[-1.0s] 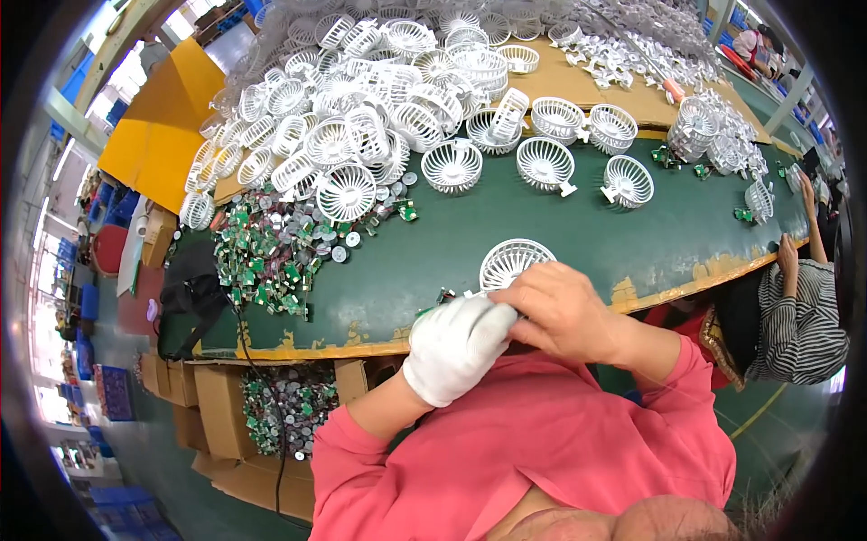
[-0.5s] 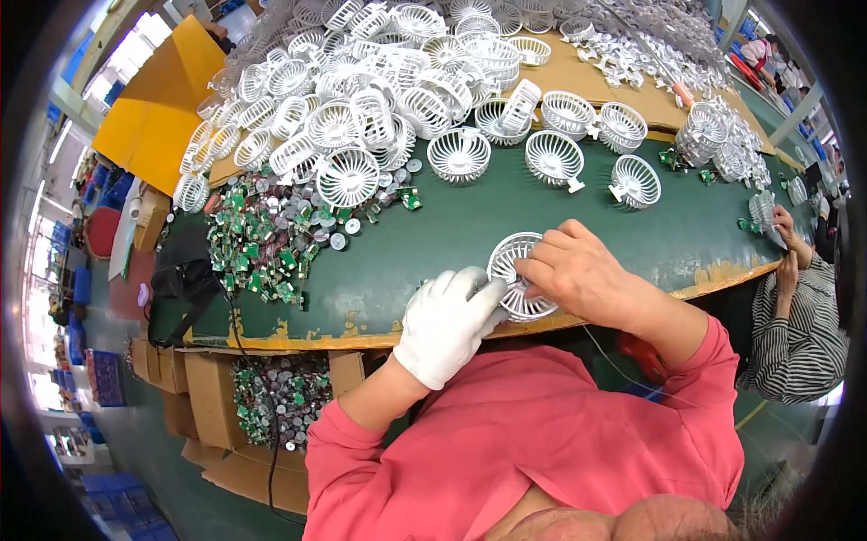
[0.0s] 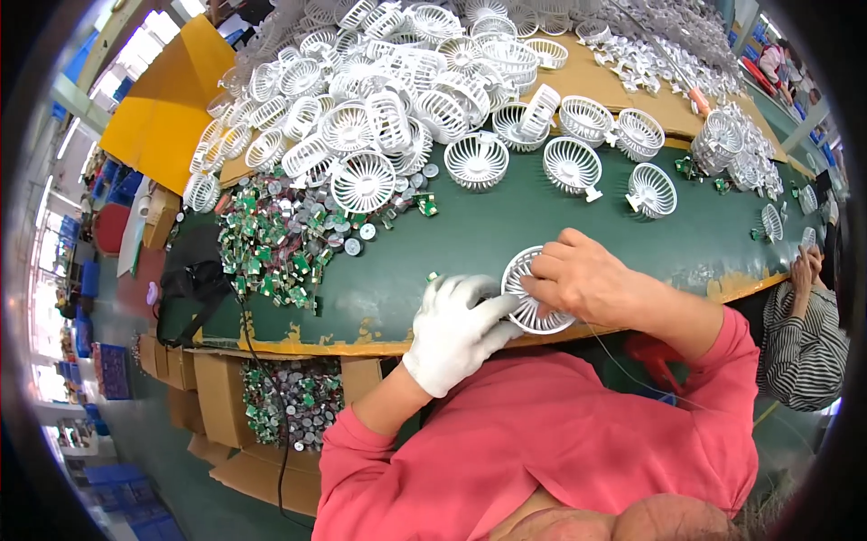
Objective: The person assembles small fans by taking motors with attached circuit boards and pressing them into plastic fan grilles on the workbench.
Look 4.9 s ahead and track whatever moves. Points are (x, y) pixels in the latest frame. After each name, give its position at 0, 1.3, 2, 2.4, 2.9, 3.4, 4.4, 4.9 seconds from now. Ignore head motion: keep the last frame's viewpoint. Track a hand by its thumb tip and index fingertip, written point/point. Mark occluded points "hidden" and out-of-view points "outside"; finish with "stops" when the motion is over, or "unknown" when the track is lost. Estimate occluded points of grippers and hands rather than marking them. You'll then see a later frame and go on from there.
white plastic fan grille: (572, 165) (590, 213) (539, 319) (534, 317) (535, 321) (537, 291) (540, 289) (545, 287)
small motor with green circuit board: hidden (409, 249) (541, 320) (555, 317) (566, 336) (554, 283) (542, 287) (548, 283)
left hand: (504, 325)/(509, 299) (401, 247)/(409, 239) (352, 380)/(499, 333) (493, 352)/(491, 285) (507, 390)/(515, 294) (525, 348)/(514, 285) (502, 310)/(513, 286) (506, 314)/(523, 289)
right hand: (545, 314)/(538, 290) (592, 249)/(603, 240) (519, 323)/(507, 277) (535, 342)/(514, 285) (553, 369)/(532, 339) (550, 305)/(538, 277) (557, 296)/(553, 282) (559, 294)/(556, 271)

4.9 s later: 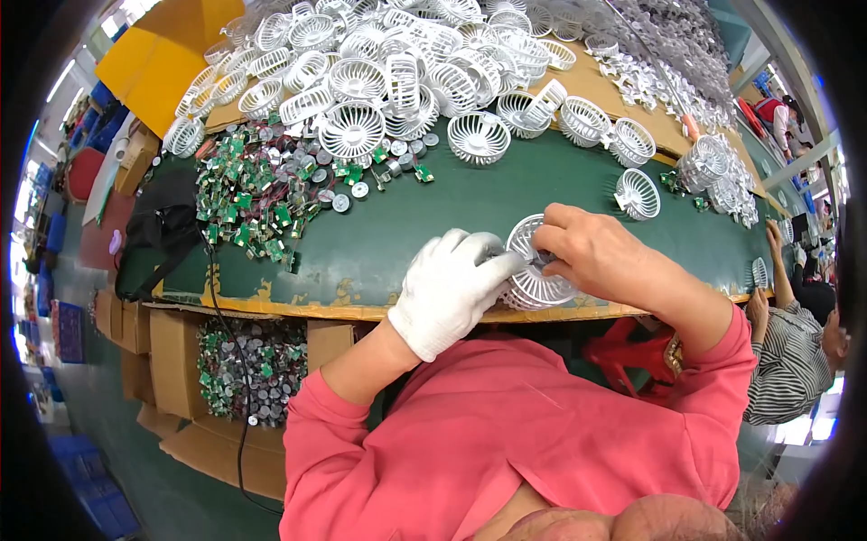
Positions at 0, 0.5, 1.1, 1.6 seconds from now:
right hand: (549, 271)/(549, 248) (551, 283)/(550, 263) (549, 284)/(551, 260) (544, 295)/(536, 256)

